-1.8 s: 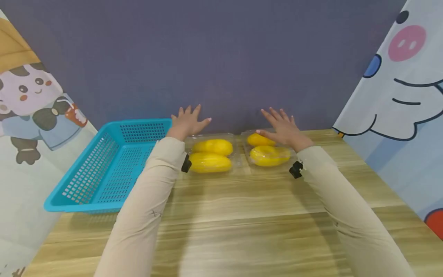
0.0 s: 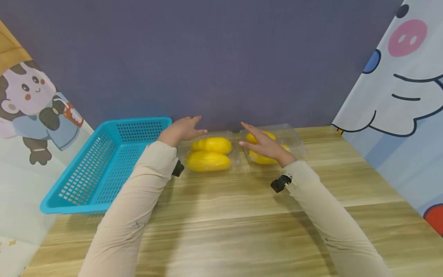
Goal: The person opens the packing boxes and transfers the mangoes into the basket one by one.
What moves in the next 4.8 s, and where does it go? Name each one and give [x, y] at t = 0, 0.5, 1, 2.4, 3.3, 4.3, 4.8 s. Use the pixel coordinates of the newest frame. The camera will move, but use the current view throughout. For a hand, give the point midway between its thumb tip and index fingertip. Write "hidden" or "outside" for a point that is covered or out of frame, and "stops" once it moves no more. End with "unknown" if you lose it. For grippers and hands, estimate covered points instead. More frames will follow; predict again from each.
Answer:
right hand: [242, 131] [237, 138] [235, 142] [235, 154] stops

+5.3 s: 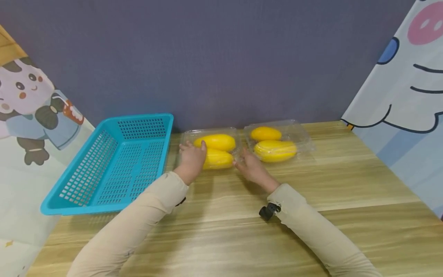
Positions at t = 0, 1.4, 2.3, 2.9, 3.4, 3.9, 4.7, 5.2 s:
left hand: [201, 150] [202, 150] [217, 151] [235, 153] [236, 147] [238, 146] [238, 149] [237, 152]

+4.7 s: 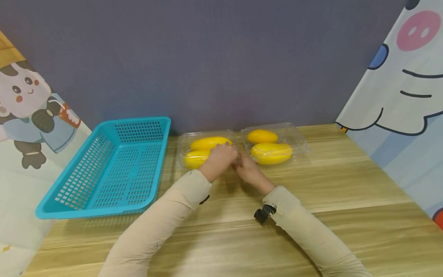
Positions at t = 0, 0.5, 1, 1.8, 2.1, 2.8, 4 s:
clear plastic clamshell box: [207, 151] [207, 151] [207, 149] [207, 149] [208, 147] [207, 143] [207, 137]
left hand: [234, 151] [233, 154] [231, 157] [226, 142] [223, 132] [223, 110] [219, 96]

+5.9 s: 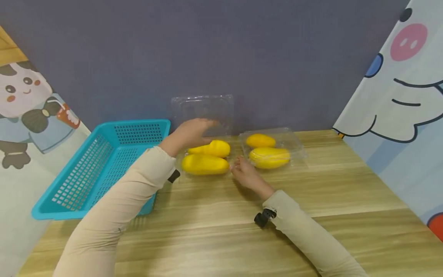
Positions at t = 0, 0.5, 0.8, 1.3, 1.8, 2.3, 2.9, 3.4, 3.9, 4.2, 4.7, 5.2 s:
large yellow mango: [206, 165] [206, 165] [206, 165] [205, 164] [205, 163] [206, 162] [205, 161] [204, 156] [201, 150] [198, 147] [191, 137] [184, 131]
left hand: [216, 134] [214, 152] [208, 157] [201, 160] [202, 161] [204, 162] [204, 158] [202, 151] [200, 146] [196, 142] [187, 133] [178, 126]

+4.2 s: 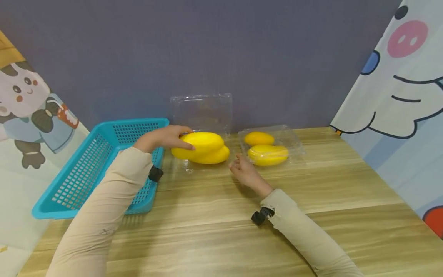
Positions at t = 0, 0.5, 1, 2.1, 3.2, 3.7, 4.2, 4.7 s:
large yellow mango: [197, 145] [191, 136] [184, 130] [158, 126] [144, 133] [143, 141] [143, 145] [147, 149]
left hand: [195, 140] [187, 132] [178, 125] [151, 124] [138, 132] [136, 138] [137, 143] [142, 146]

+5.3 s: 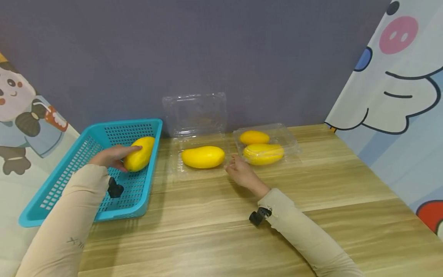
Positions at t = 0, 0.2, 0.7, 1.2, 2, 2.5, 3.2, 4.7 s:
left hand: [136, 152] [137, 153] [137, 153] [130, 149] [124, 148] [119, 148] [125, 131] [181, 129]

